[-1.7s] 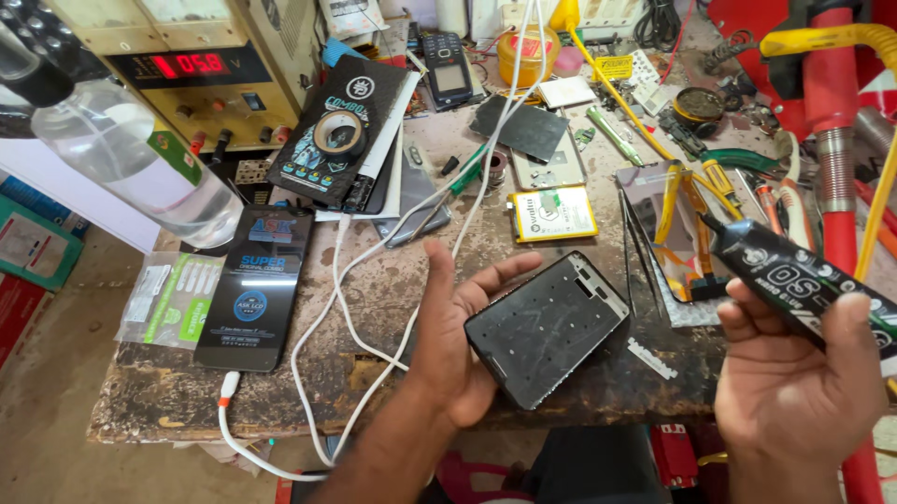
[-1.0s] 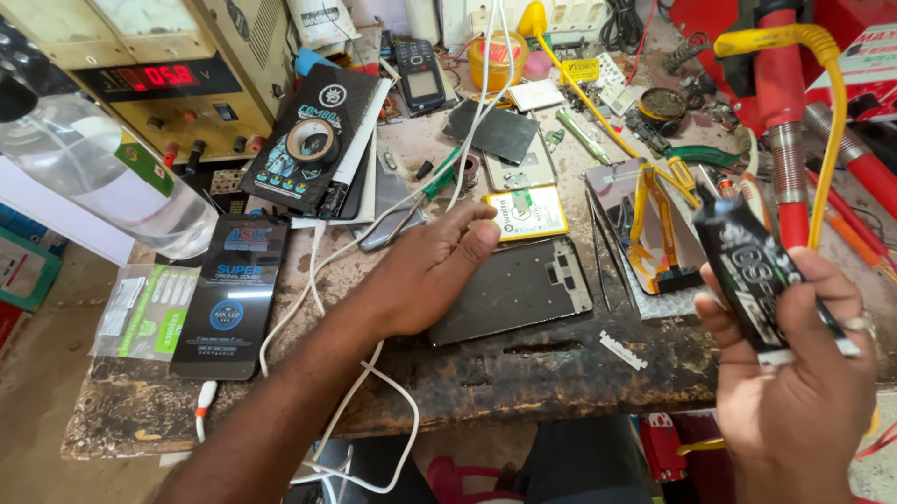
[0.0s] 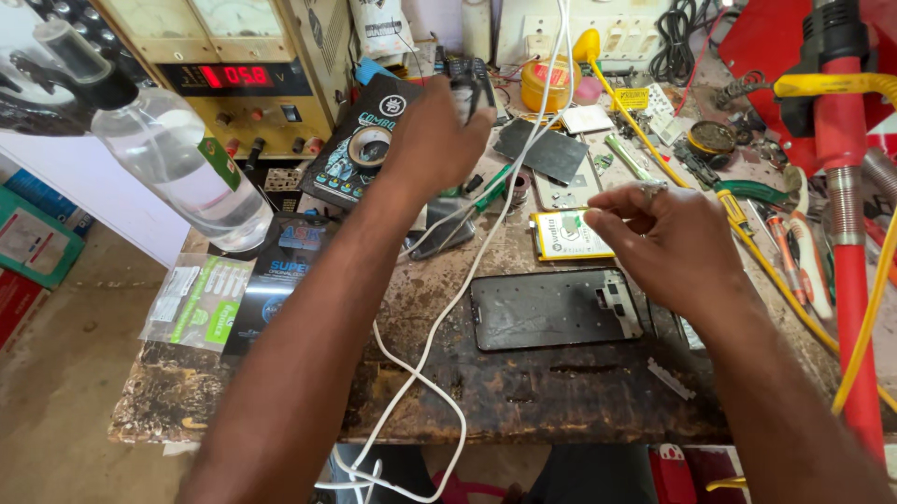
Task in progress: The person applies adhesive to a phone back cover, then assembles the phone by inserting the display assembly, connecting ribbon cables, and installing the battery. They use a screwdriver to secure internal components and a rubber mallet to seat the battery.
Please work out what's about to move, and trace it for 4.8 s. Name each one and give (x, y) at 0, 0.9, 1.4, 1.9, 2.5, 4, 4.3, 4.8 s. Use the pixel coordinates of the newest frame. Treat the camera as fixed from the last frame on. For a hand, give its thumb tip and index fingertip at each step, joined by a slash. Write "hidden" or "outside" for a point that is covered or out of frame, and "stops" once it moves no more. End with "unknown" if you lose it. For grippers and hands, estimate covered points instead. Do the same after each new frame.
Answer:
black adhesive tube: (462, 87) (471, 92) (536, 128) (541, 129) (531, 129) (543, 127) (560, 131) (519, 143)
replacement display with ribbon cable: (696, 241) (696, 241) (696, 241) (696, 241) (696, 241) (696, 241) (681, 237) (658, 230)
left hand: (494, 98)/(457, 88) (519, 105)/(500, 65) (580, 161)/(583, 111) (581, 163)/(584, 115) (572, 164)/(575, 116) (564, 167)/(564, 111) (562, 159)/(571, 112) (514, 108)/(505, 66)
right hand: (593, 218)/(603, 206) (591, 42)/(606, 14) (654, 87)/(643, 78) (632, 93)/(633, 85) (622, 94)/(621, 85) (584, 130)/(593, 147) (588, 125)/(605, 166) (690, 227)/(697, 212)

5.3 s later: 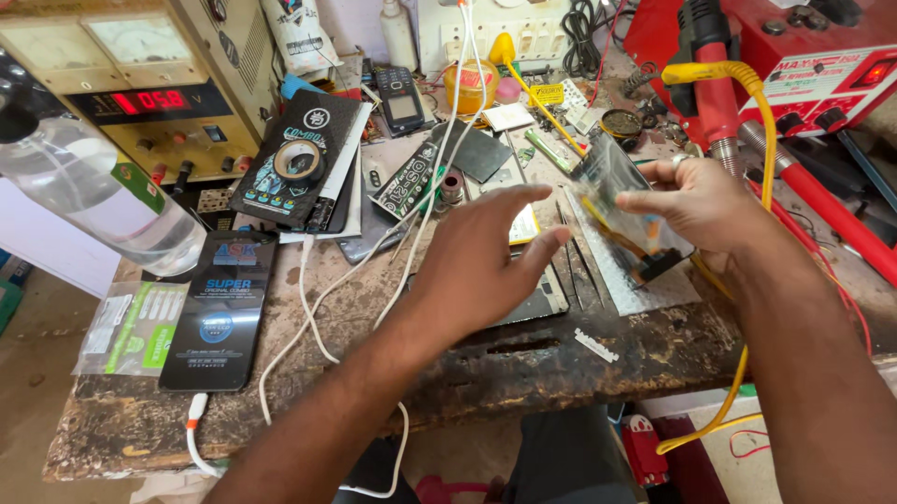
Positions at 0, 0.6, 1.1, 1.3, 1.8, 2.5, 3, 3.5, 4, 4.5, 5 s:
black phone chassis: (540, 297) (540, 297) (476, 288) (447, 271) (473, 222) (439, 215) (423, 210) (485, 237) (467, 237) (451, 249) (458, 250)
replacement display with ribbon cable: (626, 210) (676, 222) (737, 181) (724, 209) (749, 228) (700, 246) (705, 255) (591, 217) (494, 229) (477, 237) (482, 235)
left hand: (572, 231)/(549, 182) (474, 377)/(408, 246) (452, 328)/(391, 197) (420, 245)/(380, 157) (434, 178)/(400, 117) (364, 171)/(354, 112) (354, 173)/(340, 100) (464, 204)/(414, 101) (438, 181)/(425, 120) (413, 183)/(434, 130) (432, 202)/(440, 129)
right hand: (618, 202)/(616, 181) (719, 204)/(662, 158) (814, 207)/(745, 140) (752, 247)/(729, 171) (815, 272)/(774, 195) (659, 302)/(702, 214) (649, 329)/(694, 228) (562, 291)/(603, 190) (478, 294)/(506, 171) (461, 306)/(495, 175) (471, 316)/(502, 181)

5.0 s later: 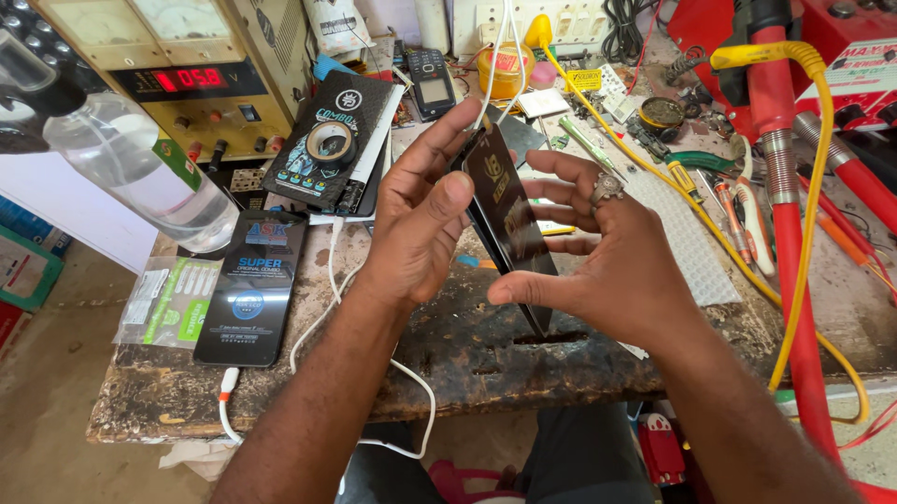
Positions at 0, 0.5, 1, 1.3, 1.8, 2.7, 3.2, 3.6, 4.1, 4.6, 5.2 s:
black phone chassis: (486, 231) (461, 217) (449, 228) (451, 228) (463, 204) (499, 204) (519, 201) (529, 225) (537, 220) (538, 221) (546, 227)
replacement display with ribbon cable: (512, 217) (476, 197) (467, 208) (466, 211) (478, 198) (515, 199) (528, 205) (537, 235) (544, 223) (550, 234) (581, 237)
left hand: (463, 181)/(473, 107) (377, 168)/(407, 78) (361, 179)/(405, 67) (354, 183)/(399, 66) (359, 168)/(444, 70) (534, 183)/(518, 112) (550, 242)/(562, 169) (559, 271)/(575, 177) (573, 268)/(565, 155) (579, 279)/(587, 184) (567, 271)/(551, 147)
right hand: (497, 297)/(533, 164) (587, 246)/(559, 238) (530, 269)/(512, 267) (527, 271)/(511, 269) (524, 263)/(517, 254) (551, 270)/(550, 253) (604, 217)/(622, 173) (595, 192)/(587, 164) (591, 174)/(601, 163) (592, 190)/(604, 179) (606, 203)/(612, 193)

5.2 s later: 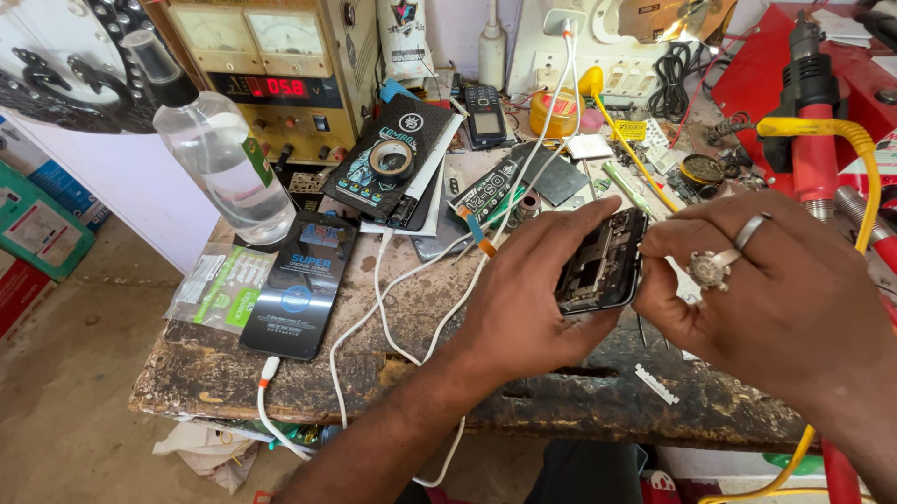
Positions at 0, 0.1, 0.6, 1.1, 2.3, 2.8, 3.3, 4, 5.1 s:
black phone chassis: (596, 263) (596, 264) (605, 271) (596, 264) (618, 278) (621, 278) (612, 274) (603, 268) (617, 286)
replacement display with ribbon cable: (631, 277) (633, 278) (647, 283) (637, 283) (664, 292) (659, 302) (648, 297) (643, 294) (668, 281)
left hand: (611, 309)/(612, 190) (610, 309)/(609, 188) (610, 315)/(597, 177) (621, 315)/(591, 194) (620, 318)/(607, 188) (636, 350)/(616, 187) (642, 361)/(603, 195) (641, 353)/(584, 188) (632, 341)/(623, 201)
right hand: (659, 248)/(669, 240) (661, 250)/(671, 245) (674, 261)/(681, 254) (672, 267)/(677, 252) (700, 282)/(697, 276) (696, 288)/(699, 268) (698, 287)/(703, 266) (675, 280)/(683, 248) (702, 289)/(709, 263)

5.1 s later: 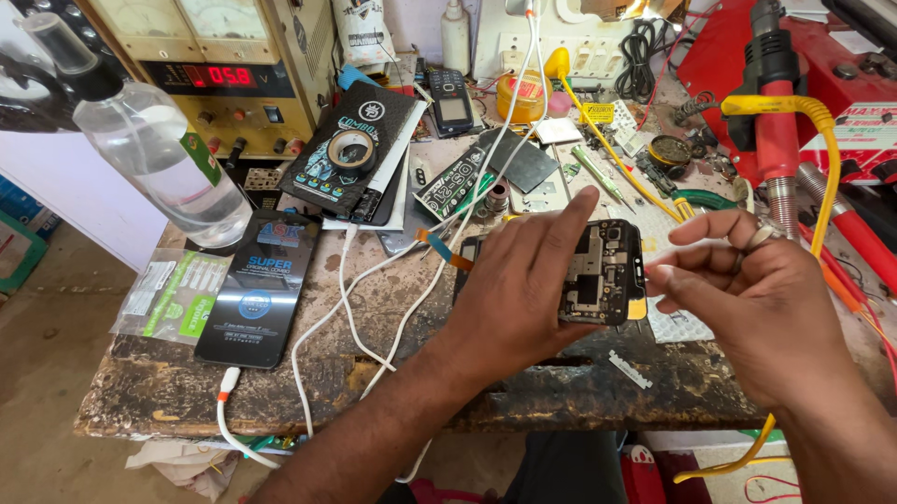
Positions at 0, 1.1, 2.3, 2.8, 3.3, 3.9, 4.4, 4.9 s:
black phone chassis: (586, 273) (587, 280) (590, 278) (590, 273) (596, 268) (596, 255) (579, 249) (500, 202)
replacement display with ribbon cable: (635, 266) (634, 283) (622, 316) (612, 317) (626, 312) (627, 297) (614, 280) (541, 224)
left hand: (602, 327)/(587, 186) (598, 347)/(586, 198) (601, 372)/(598, 196) (592, 371)/(599, 196) (596, 366)/(605, 192) (607, 356)/(605, 180) (602, 341)/(581, 166) (551, 278)/(537, 146)
right hand: (669, 271)/(676, 245) (659, 312)/(663, 283) (715, 312)/(652, 290) (672, 322)/(649, 276) (671, 297)/(675, 283) (673, 278)/(674, 276) (702, 248)/(692, 235) (701, 215)/(691, 201)

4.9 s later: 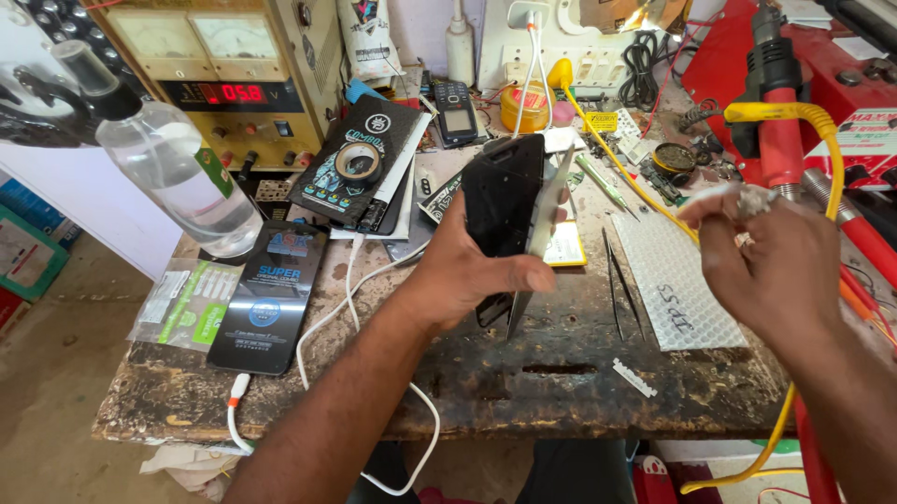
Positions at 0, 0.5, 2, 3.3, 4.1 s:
black phone chassis: (500, 210) (461, 203) (479, 214) (471, 249) (465, 246)
replacement display with ribbon cable: (541, 231) (514, 223) (524, 245) (512, 243) (505, 239)
left hand: (550, 284)/(537, 155) (498, 244)/(521, 161) (488, 246)/(552, 188) (415, 183)/(550, 188) (403, 177)/(542, 185)
right hand: (703, 221)/(693, 207) (691, 201)/(667, 186) (535, 277)/(520, 154) (528, 276)/(521, 153) (517, 274)/(512, 166)

